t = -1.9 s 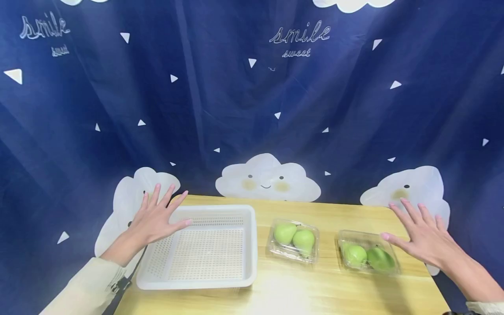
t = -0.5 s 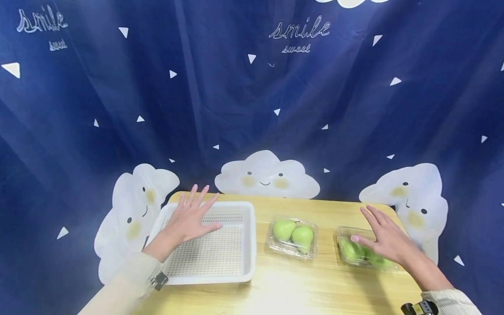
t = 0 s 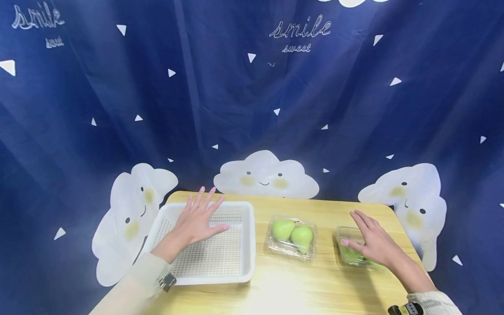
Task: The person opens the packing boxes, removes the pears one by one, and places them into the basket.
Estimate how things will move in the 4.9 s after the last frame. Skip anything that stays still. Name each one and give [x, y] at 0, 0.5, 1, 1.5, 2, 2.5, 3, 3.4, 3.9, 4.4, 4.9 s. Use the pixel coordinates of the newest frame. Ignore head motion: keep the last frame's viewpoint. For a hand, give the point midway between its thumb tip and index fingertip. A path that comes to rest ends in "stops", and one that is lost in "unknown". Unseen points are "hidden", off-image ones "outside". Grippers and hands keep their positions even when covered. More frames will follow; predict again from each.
left hand: [224, 212] [234, 214] [247, 217] [253, 221] [258, 223] [262, 222] [266, 220] [267, 220] [267, 228] [269, 230] [267, 234]
right hand: [347, 227] [342, 228] [336, 228] [331, 231] [330, 235] [327, 241] [325, 244] [323, 251] stops

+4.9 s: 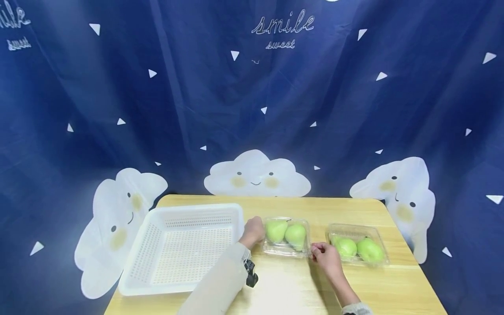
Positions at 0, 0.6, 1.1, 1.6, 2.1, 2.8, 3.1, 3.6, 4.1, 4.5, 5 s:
left hand: [259, 235] [261, 235] [263, 238] [263, 245] [263, 252] [266, 247] [268, 249] stops
right hand: [313, 250] [313, 247] [313, 243] [312, 237] [312, 234] [312, 232] [311, 230] [316, 234] [315, 240] [310, 244] [301, 250]

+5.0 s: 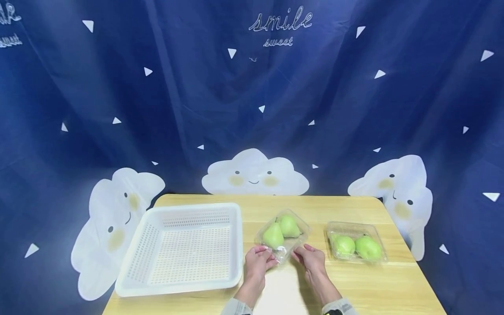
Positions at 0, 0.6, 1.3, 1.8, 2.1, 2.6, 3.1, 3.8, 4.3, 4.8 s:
right hand: [299, 249] [291, 251] [289, 250] [289, 250] [290, 250] [291, 246] [291, 246] [289, 247] [295, 245] [298, 243]

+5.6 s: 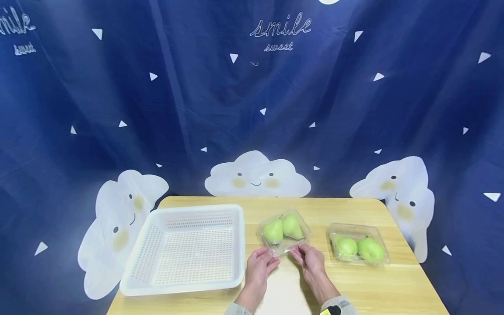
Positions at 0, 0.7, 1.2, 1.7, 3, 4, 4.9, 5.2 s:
right hand: [296, 246] [295, 249] [293, 250] [288, 254] [284, 256] [297, 248] stops

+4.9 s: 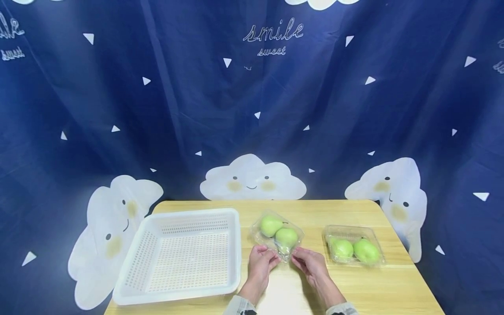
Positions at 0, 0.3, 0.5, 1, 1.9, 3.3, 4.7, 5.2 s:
right hand: [294, 252] [292, 253] [292, 253] [291, 252] [292, 252] [291, 249] [291, 245] [296, 241]

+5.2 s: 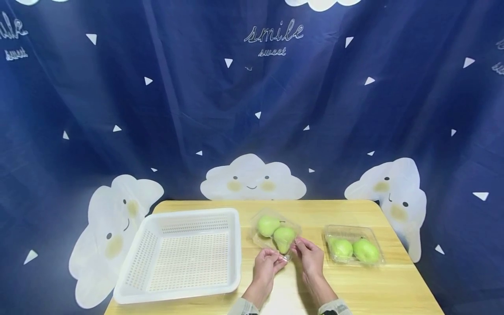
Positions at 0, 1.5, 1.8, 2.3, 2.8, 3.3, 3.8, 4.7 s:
right hand: [297, 241] [308, 227] [309, 226] [308, 223] [309, 220] [306, 221] [304, 223] [302, 228]

